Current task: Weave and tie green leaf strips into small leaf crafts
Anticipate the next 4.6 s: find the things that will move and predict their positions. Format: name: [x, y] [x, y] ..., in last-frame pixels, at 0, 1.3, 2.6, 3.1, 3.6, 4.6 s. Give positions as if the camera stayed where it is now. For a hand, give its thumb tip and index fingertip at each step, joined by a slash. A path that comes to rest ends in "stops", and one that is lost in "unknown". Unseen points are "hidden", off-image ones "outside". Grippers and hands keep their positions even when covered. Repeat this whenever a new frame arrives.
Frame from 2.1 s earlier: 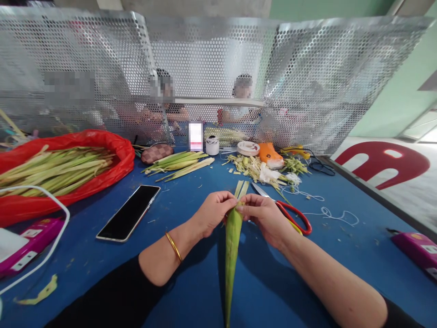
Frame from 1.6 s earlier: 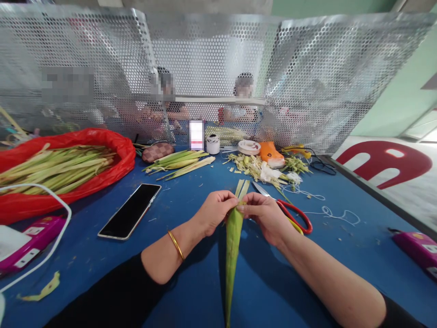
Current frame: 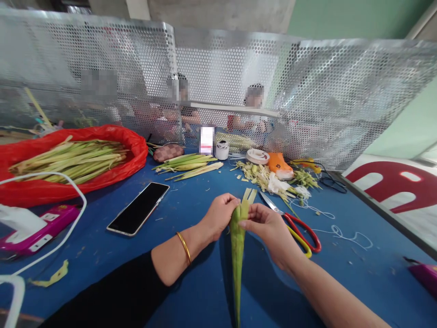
long green leaf: [238, 246] [229, 247] [232, 244] [231, 243] [229, 240] [229, 236]
left hand: [240, 200]/[240, 207] [229, 193]/[231, 201] [227, 194]/[229, 201] [224, 191]/[226, 198] [221, 189]/[224, 194] [219, 188]/[222, 195]
right hand: [238, 222]/[242, 216] [228, 238]/[232, 232] [239, 228]/[237, 231] [238, 226]/[235, 232] [226, 237]/[234, 234] [228, 237]/[234, 235]

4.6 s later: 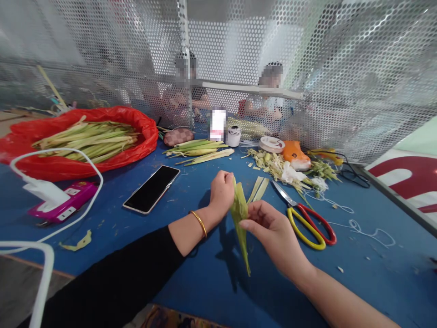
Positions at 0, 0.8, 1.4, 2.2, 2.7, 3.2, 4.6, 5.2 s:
long green leaf: [240, 220] [245, 220] [247, 221] [277, 202] [253, 234] [257, 235] [254, 230] [252, 227]
left hand: [230, 174]/[232, 180] [231, 175]/[234, 181] [230, 174]/[232, 180] [225, 171]/[227, 176] [261, 184]/[256, 192] [265, 193]/[261, 194] [258, 191]/[258, 194] [257, 192]/[258, 197]
right hand: [241, 221]/[246, 220] [248, 210]/[253, 217] [263, 209]/[261, 218] [279, 214]/[282, 225] [257, 201]/[256, 199] [261, 198]/[263, 195] [257, 203]/[262, 201] [256, 203]/[259, 201]

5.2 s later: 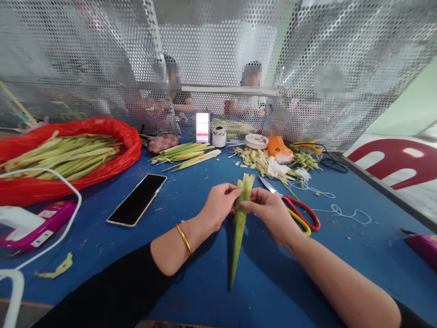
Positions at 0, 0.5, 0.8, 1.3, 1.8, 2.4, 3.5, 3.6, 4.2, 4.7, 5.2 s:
long green leaf: [240, 226] [241, 224] [241, 213] [241, 207] [245, 202] [245, 202] [252, 195] [256, 191] [248, 193] [292, 171] [259, 189]
narrow green leaf strip: hidden hidden hidden hidden hidden hidden [236, 184] [238, 189] [232, 192] [222, 186] [206, 177]
left hand: [242, 191]/[243, 196] [244, 192]/[242, 199] [244, 187]/[243, 198] [242, 192]/[242, 198] [245, 193]/[243, 198] [244, 184]/[247, 193] [248, 191]/[244, 195] [246, 190]/[242, 194] [246, 185]/[246, 191] [220, 172]/[225, 179] unknown
right hand: [241, 202]/[244, 199] [242, 200]/[248, 200] [241, 201]/[245, 202] [241, 202]/[247, 199] [243, 198]/[246, 198] [242, 201]/[244, 200] [248, 194]/[251, 195] [250, 193]/[254, 193] [244, 199]/[245, 200] [274, 187]/[274, 186] [256, 183]/[257, 192]

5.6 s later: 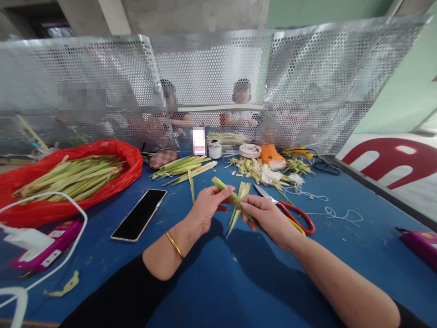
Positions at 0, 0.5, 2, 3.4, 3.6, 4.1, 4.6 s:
long green leaf: [234, 198] [230, 197] [231, 195] [242, 207] stops
red and yellow scissors: [290, 212] [290, 212] [285, 209] [268, 226] [268, 225] stops
left hand: [235, 188]/[235, 191] [225, 184]/[222, 187] [224, 187]/[220, 181] [240, 200]/[235, 194] [240, 199]/[235, 193] [237, 192]/[234, 193] [238, 193]/[234, 194]
right hand: [237, 203]/[243, 212] [240, 205]/[247, 217] [291, 216]/[287, 196] [262, 236]/[256, 213] [261, 235]/[256, 213] [259, 234]/[255, 213] [260, 231]/[254, 214]

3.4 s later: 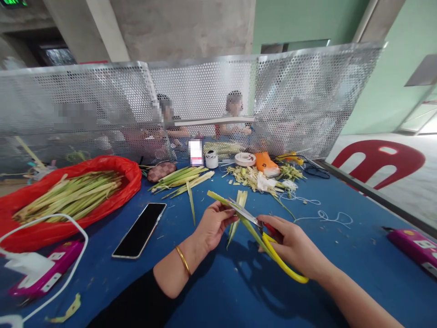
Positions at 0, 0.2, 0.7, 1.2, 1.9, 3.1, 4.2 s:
long green leaf: [240, 217] [240, 217] [242, 216] [243, 219] [249, 227] [254, 230] [257, 245]

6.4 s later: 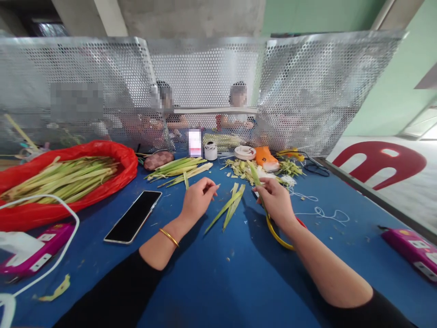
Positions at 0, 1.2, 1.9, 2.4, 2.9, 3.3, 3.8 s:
long green leaf: [256, 179] [238, 201] [226, 184] [232, 186] [235, 192] [235, 194] [237, 197]
left hand: [218, 187]/[216, 191] [233, 210]/[232, 212] [235, 200]/[234, 198] [242, 208]/[237, 204] [242, 209]/[236, 201] [241, 210]/[236, 201] [236, 209]/[235, 201]
right hand: [256, 185]/[257, 181] [258, 187]/[256, 186] [232, 209]/[237, 211] [234, 207]/[238, 211] [236, 209]/[239, 212] [236, 210]/[237, 214] [240, 206]/[239, 209]

